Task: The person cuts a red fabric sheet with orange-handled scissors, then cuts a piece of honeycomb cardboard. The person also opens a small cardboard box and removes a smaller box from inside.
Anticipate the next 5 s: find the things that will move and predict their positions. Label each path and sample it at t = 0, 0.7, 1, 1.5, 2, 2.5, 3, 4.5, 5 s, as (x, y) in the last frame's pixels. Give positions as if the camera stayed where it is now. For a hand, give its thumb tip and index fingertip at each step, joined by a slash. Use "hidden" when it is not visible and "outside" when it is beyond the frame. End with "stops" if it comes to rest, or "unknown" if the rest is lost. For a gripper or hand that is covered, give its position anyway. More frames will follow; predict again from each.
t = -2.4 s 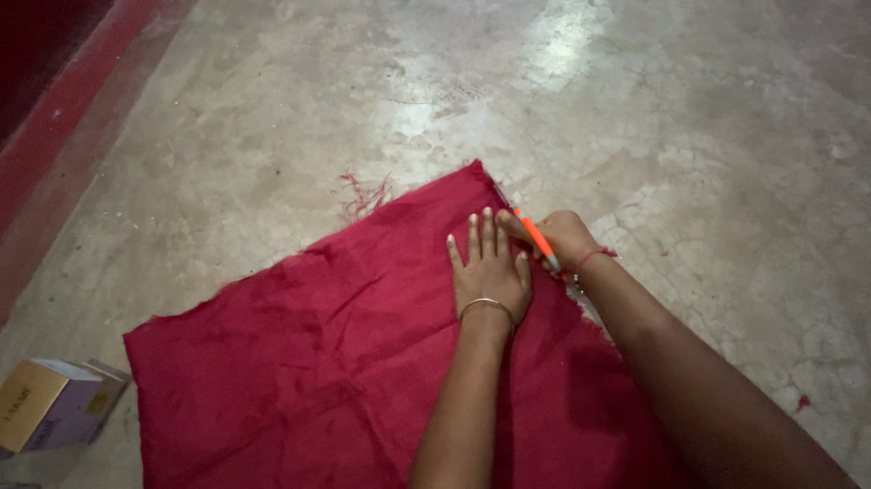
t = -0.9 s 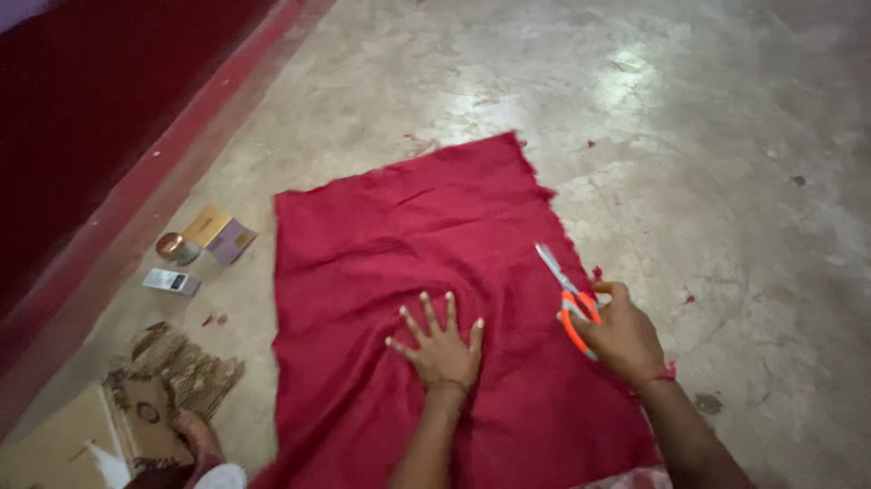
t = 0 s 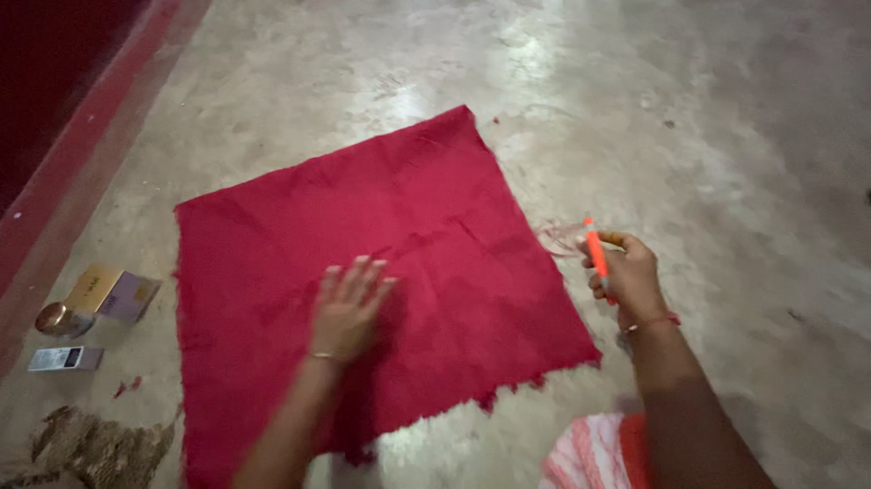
orange-handled scissors: (593, 242) (589, 299) (639, 333) (647, 384) (631, 363) (627, 359) (623, 348) (608, 324) (606, 320)
left hand: (371, 307)/(393, 272) (556, 316)/(535, 274) (546, 310)/(532, 273) (549, 292)/(531, 257) stops
right hand: (584, 244)/(593, 237) (571, 299)/(586, 294) (627, 337)/(634, 331) (644, 389)/(645, 399) (624, 366)/(629, 379) (619, 370)/(628, 379) (631, 347)/(634, 373) (604, 324)/(620, 352) (598, 324)/(610, 336)

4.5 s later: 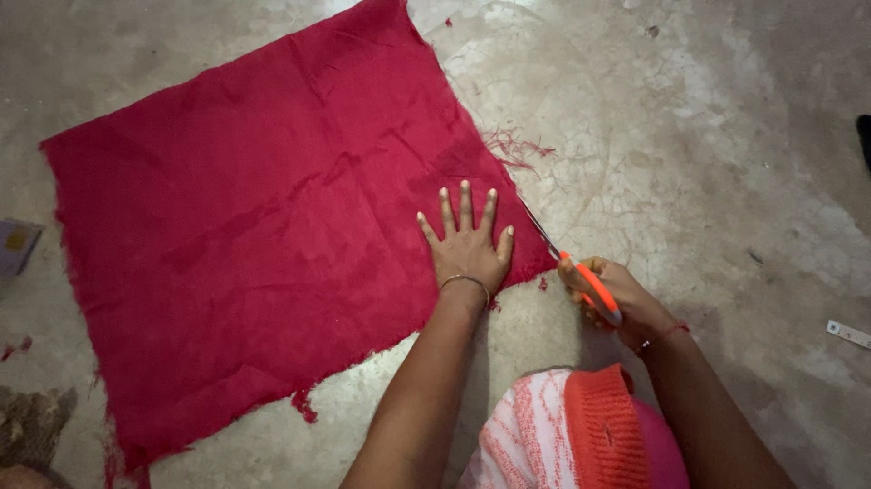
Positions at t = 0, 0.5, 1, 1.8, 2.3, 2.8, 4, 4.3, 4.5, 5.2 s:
red fabric sheet: (293, 217) (293, 217) (305, 226) (312, 232) stops
orange-handled scissors: (569, 262) (566, 258) (575, 266) (561, 251) (556, 243) (547, 212) (487, 117) (501, 120) (521, 142) (576, 154)
left hand: (509, 229)/(491, 189) (509, 228)/(491, 188) (518, 251)/(498, 209) (495, 215)/(478, 173) (494, 215)/(477, 174) (481, 181)/(467, 160) (482, 154)/(462, 111) (481, 155)/(462, 116) (485, 159)/(464, 118) (589, 364)/(621, 310)
right hand: (565, 263)/(579, 291) (558, 263)/(569, 275) (573, 272)/(579, 286) (556, 249)/(569, 270) (548, 245)/(561, 256) (543, 202)/(547, 224) (464, 101)/(478, 123) (483, 104)/(495, 134) (499, 134)/(511, 153) (515, 234)/(559, 176)

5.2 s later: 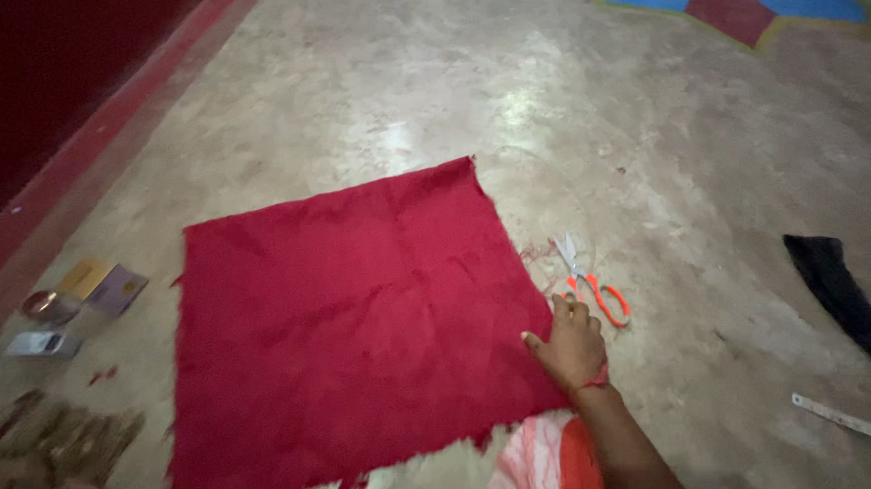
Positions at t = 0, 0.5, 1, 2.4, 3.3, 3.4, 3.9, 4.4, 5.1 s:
brown cardboard box with flaps: hidden outside outside outside outside outside outside outside (241, 346)
left hand: (572, 428)/(597, 392) outside outside outside (176, 488)/(157, 487) (173, 431)/(168, 429) outside outside (247, 430)/(176, 402)
right hand: (526, 339)/(561, 297) (518, 403)/(543, 356) (523, 458)/(518, 396) outside/(289, 406) (250, 476)/(257, 432) (239, 475)/(248, 435) (153, 453)/(158, 413) outside (360, 369)/(354, 358)

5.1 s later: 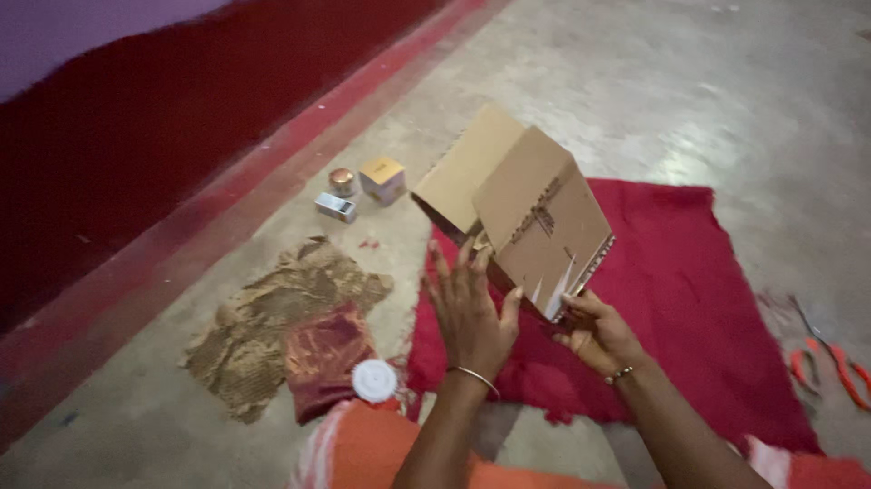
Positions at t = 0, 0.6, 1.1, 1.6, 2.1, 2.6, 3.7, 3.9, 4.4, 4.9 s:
brown cardboard box with flaps: (533, 224) (644, 336) (644, 343) (641, 354) (617, 361) (632, 372) (578, 336) (529, 293) (301, 311) outside
left hand: (518, 288)/(484, 244) (607, 387)/(615, 353) (572, 282)/(500, 255) (677, 384)/(647, 358) (602, 436)/(627, 333) (635, 472)/(655, 353) (564, 374)/(543, 294) (495, 332)/(440, 276) (139, 413)/(108, 403) (196, 377)/(182, 357)
right hand: (571, 293)/(562, 285) (664, 355)/(682, 288) (725, 397)/(727, 393) (714, 424)/(701, 403) (698, 434)/(686, 404) (681, 403)/(732, 330) (738, 343)/(706, 330) (676, 303)/(647, 294) (416, 342)/(401, 320) (343, 390)/(352, 347)

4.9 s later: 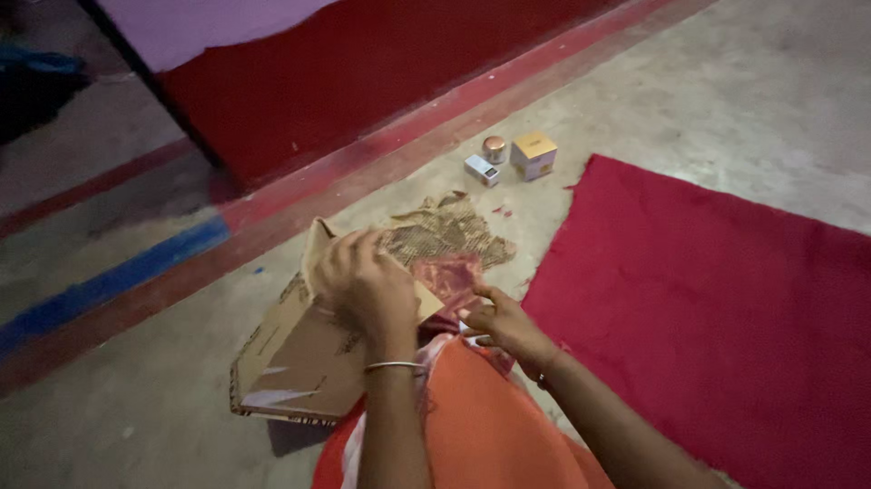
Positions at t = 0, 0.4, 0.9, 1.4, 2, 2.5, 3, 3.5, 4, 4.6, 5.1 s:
red fabric sheet: (728, 319) (728, 319) (728, 319) (728, 319) (728, 319) (728, 319) (728, 319) (741, 306) (758, 250) (810, 238) (810, 238)
brown cardboard box with flaps: (316, 346) (375, 319) stops
brown honeycomb cardboard sheet: (442, 234) (442, 234) (442, 234) (442, 234) (473, 195) outside outside outside outside outside outside
small white carton with black label: (482, 170) (482, 170) (468, 170) (580, 209) stops
left hand: (383, 255)/(380, 238) (460, 188)/(458, 179) (449, 212)/(436, 200) (468, 213)/(459, 203) (488, 223)/(465, 207) (643, 370)/(645, 320) (615, 411)/(639, 376) (669, 384)/(664, 338) (676, 310)/(671, 270) (692, 325)/(722, 302) (813, 449)/(832, 405)
right hand: (465, 316)/(477, 291) (515, 261)/(528, 245) (494, 218)/(496, 186) (488, 205)/(496, 194) (526, 214)/(537, 189) outside outside (750, 439)/(800, 383) (761, 354)/(821, 314) outside outside

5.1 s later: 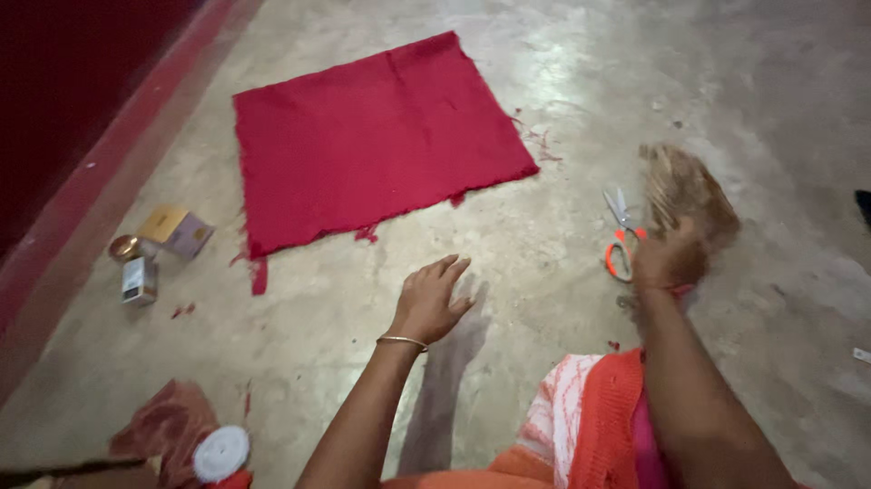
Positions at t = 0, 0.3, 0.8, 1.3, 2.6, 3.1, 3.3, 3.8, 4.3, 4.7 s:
orange-handled scissors: (627, 234) (627, 234) (627, 234) (627, 234) (627, 234) (627, 234) (627, 234) (627, 234) (627, 234) (608, 257)
brown honeycomb cardboard sheet: (687, 201) (419, 234) (391, 290) (371, 311) (357, 303) (367, 301) (371, 303) (392, 306) (345, 312) (352, 325)
left hand: (472, 302)/(465, 259) (397, 290)/(351, 266) (421, 358)/(419, 320) (378, 340)/(360, 322) (361, 324)/(361, 307) (387, 343)/(369, 294) (388, 346)/(370, 296) (390, 347)/(376, 302) (393, 329)/(382, 298) (404, 313)/(386, 288)
right hand: (654, 231)/(668, 228) (454, 310)/(449, 297) (449, 369)/(434, 308) (439, 345)/(436, 323) (449, 293)/(454, 296) (423, 289)/(420, 292) (441, 285)/(438, 287) (485, 277)/(486, 274) (551, 222)/(573, 204) (587, 274)/(624, 264)

